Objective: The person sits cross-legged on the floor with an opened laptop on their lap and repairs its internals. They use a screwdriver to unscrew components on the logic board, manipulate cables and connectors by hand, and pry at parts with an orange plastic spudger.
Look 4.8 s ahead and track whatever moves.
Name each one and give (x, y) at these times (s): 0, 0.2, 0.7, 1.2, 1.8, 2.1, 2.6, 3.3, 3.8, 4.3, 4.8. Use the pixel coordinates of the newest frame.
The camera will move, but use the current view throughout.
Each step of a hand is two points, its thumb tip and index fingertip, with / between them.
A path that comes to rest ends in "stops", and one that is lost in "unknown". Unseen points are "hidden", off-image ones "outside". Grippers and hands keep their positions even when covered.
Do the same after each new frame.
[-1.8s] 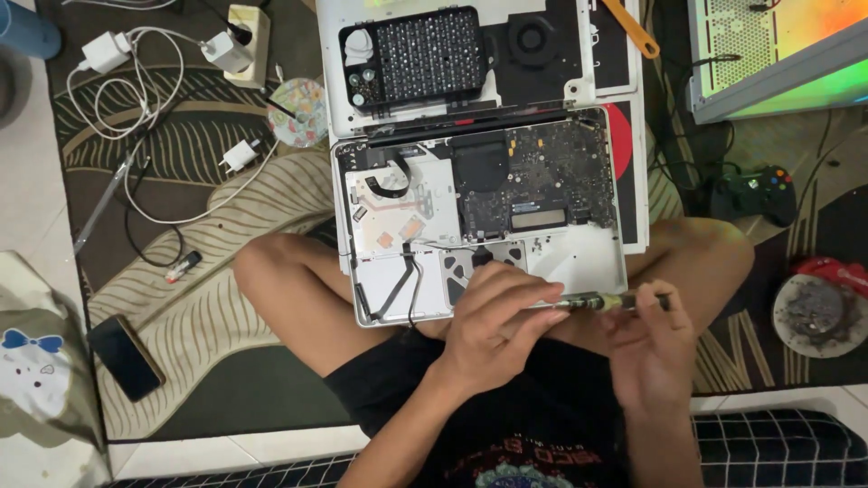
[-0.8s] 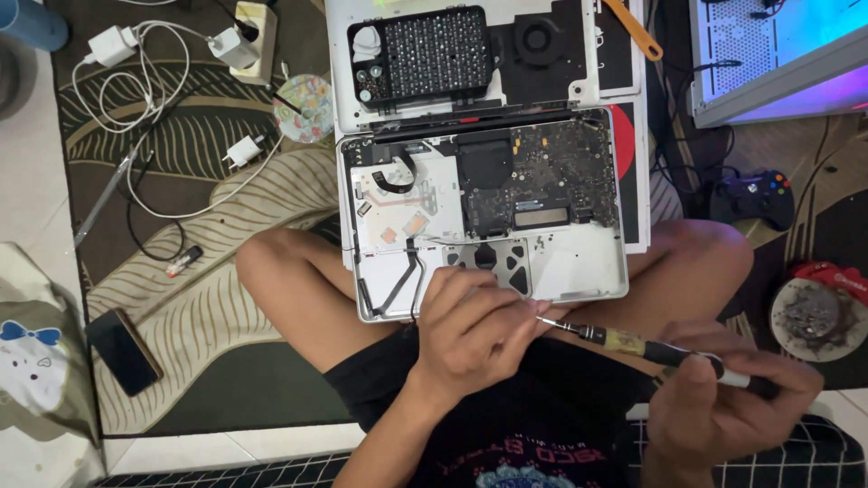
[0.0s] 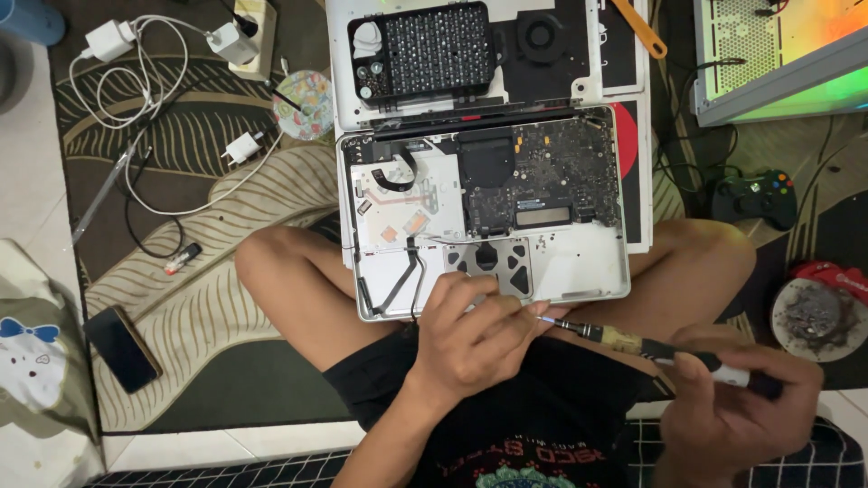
black and white precision screwdriver with yellow tape: (660, 352) (660, 349) (655, 345) (618, 241) (526, 214) (518, 218) (512, 221) (581, 212) (630, 252) (634, 241) (637, 241)
left hand: (547, 307)/(536, 311) (542, 309)/(534, 314) (543, 304)/(529, 308) (494, 231)/(470, 207) (503, 237)/(486, 204) (496, 242)/(487, 202) (499, 242)/(489, 204) (499, 241)/(486, 205) (544, 265)/(534, 250) (547, 253)/(539, 238) (535, 252)/(528, 239)
right hand: (686, 347)/(739, 356) (668, 364)/(735, 350) (670, 347)/(753, 340) (626, 247)/(693, 215) (526, 221)/(547, 183) (521, 225)/(535, 186) (507, 224)/(523, 192) (592, 213)/(632, 179) (644, 252)/(690, 223) (646, 248)/(688, 226) (649, 246)/(696, 224)

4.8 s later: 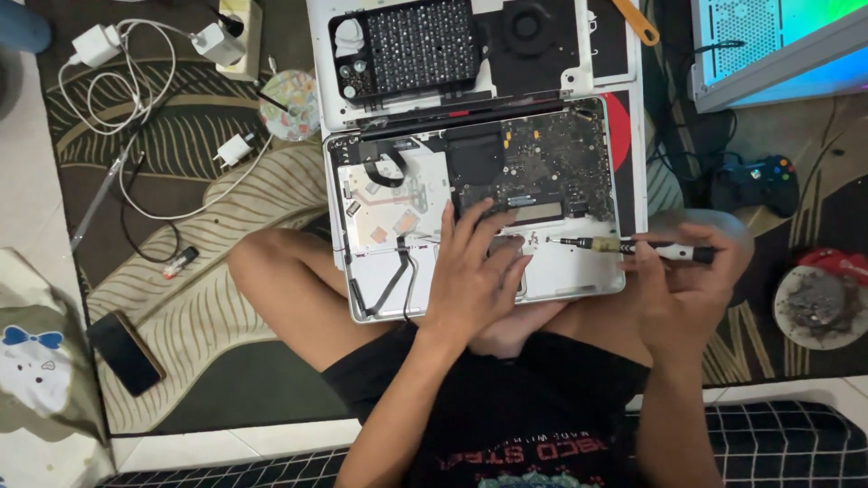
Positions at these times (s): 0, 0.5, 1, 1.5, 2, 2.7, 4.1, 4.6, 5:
black and white precision screwdriver with yellow tape: (631, 247) (635, 248) (636, 249) (638, 252) (650, 264) (657, 280) (519, 235) (506, 232) (497, 235)
left hand: (528, 260)/(520, 246) (550, 254)/(545, 240) (543, 251)/(544, 247) (554, 256)/(555, 247) (553, 258)/(544, 257) (550, 261)/(546, 263) (475, 247)/(466, 225) stops
right hand: (643, 252)/(691, 230) (659, 247)/(692, 228) (663, 244)/(689, 233) (666, 244)/(688, 231) (677, 256)/(725, 243) (670, 270)/(736, 263) (523, 233)/(555, 199) (496, 232)/(526, 200) (484, 238)/(501, 207)

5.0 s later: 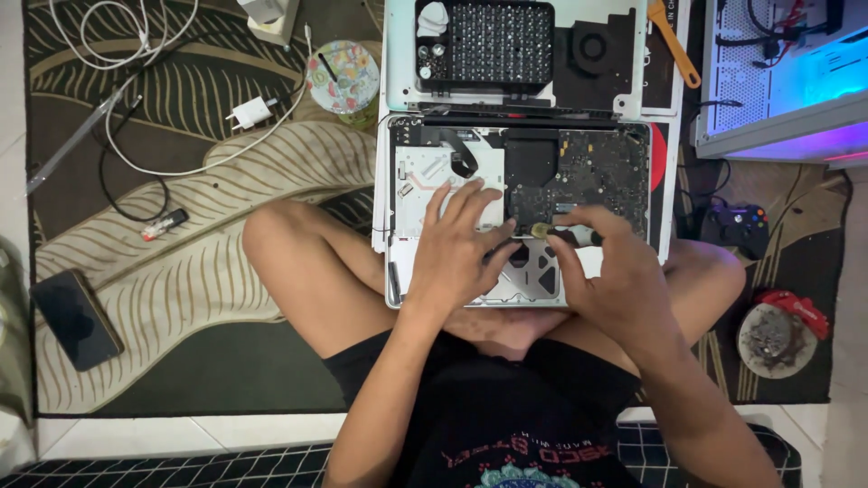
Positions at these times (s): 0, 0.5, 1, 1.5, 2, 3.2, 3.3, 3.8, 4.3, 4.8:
black and white precision screwdriver with yellow tape: (560, 235) (556, 236) (535, 246) (545, 243) (544, 234) (552, 223) (553, 222) (552, 226) (545, 238) (547, 242)
left hand: (517, 244)/(514, 226) (512, 249)/(512, 227) (520, 271)/(504, 226) (511, 259)/(506, 225) (511, 258)/(509, 226) (510, 253)/(510, 224) (509, 253)/(509, 224) (508, 252)/(513, 224) (507, 252)/(511, 224) (514, 254)/(509, 224)
right hand: (544, 236)/(571, 208) (550, 240)/(567, 228) (522, 247)/(546, 236) (538, 246)/(555, 238) (538, 239)/(546, 227) (531, 227)/(545, 199) (527, 228)/(547, 199) (533, 230)/(545, 203) (526, 251)/(541, 229) (540, 256)/(556, 236)

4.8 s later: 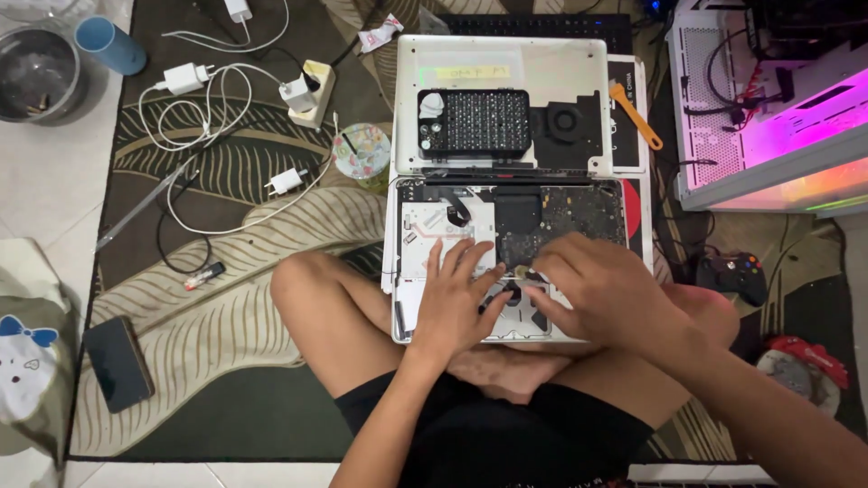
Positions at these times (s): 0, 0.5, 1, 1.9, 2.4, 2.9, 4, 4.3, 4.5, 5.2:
black and white precision screwdriver with yellow tape: (533, 274) (521, 269) (524, 268) (533, 265) (533, 265) (534, 264) (698, 345) (702, 380) (703, 394) (688, 405)
left hand: (510, 294)/(504, 268) (509, 293)/(503, 263) (507, 294)/(504, 261) (510, 294)/(507, 260) (510, 295)/(506, 262) (508, 293)/(506, 261) (553, 342)/(556, 332) (562, 356)/(566, 346) (562, 360)/(568, 349) (554, 360)/(560, 348)
right hand: (527, 286)/(541, 269) (536, 298)/(545, 283) (529, 270)/(527, 256) (540, 269)/(530, 250) (538, 268)/(533, 252) (541, 269)/(530, 247) (735, 366)/(790, 307) (748, 404)/(761, 363) (758, 426)/(772, 363) (740, 441)/(794, 398)

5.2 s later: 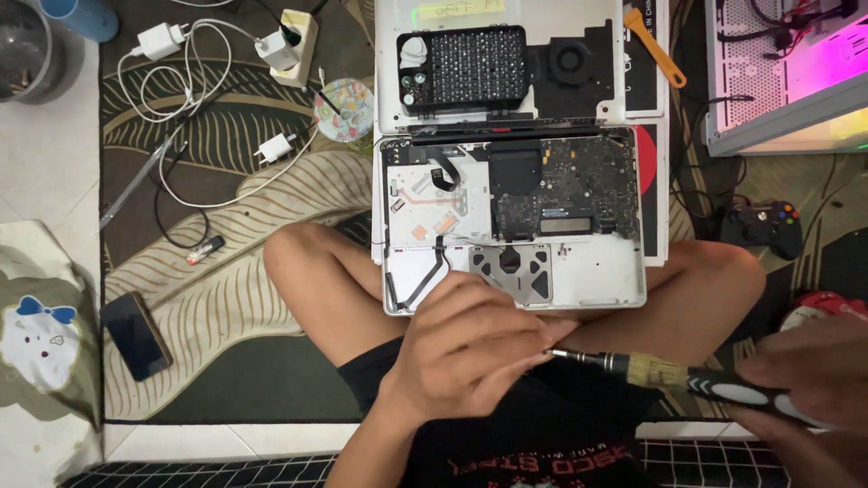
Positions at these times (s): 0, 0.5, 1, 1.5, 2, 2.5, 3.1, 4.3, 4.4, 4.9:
black and white precision screwdriver with yellow tape: (692, 381) (676, 382) (606, 258) (561, 227) (547, 227) (545, 230) (526, 231) (512, 233) stops
left hand: (542, 349)/(548, 338) (529, 352)/(527, 347) (493, 231)/(498, 215) (507, 222)/(508, 196) (506, 221)/(506, 199) stops
right hand: (746, 418)/(812, 383) (717, 414)/(782, 368) (631, 285)/(629, 254) (581, 245)/(570, 228) (568, 240)/(556, 224) (562, 241)/(556, 226) (537, 243)/(531, 228) (541, 246)/(519, 229) (530, 242)/(525, 223) (523, 242)/(534, 235)

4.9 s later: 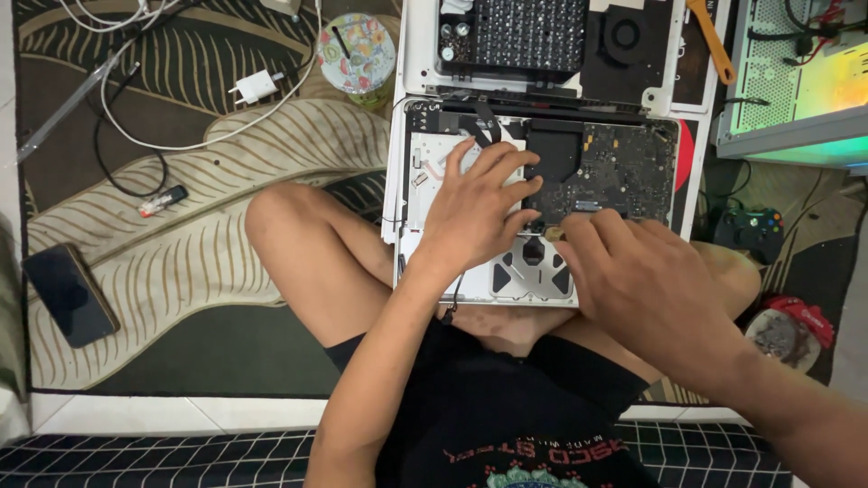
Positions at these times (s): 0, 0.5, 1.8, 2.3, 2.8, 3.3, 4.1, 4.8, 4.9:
black and white precision screwdriver with yellow tape: (559, 235) (557, 237) (644, 276) (646, 309) (659, 340) (668, 354) (677, 384) (685, 397) (687, 398)
left hand: (531, 214)/(534, 189) (529, 213)/(533, 187) (531, 210)/(531, 189) (538, 217)/(542, 192) (611, 335)/(621, 324) (617, 352)/(622, 341) (619, 364)/(621, 355) stops
right hand: (566, 243)/(580, 236) (578, 265)/(563, 233) (676, 277)/(677, 271) (679, 306)/(671, 308) (705, 336)/(701, 337) (717, 355)/(713, 349) (719, 401)/(762, 402) (727, 422)/(783, 429) (719, 418)/(784, 429)

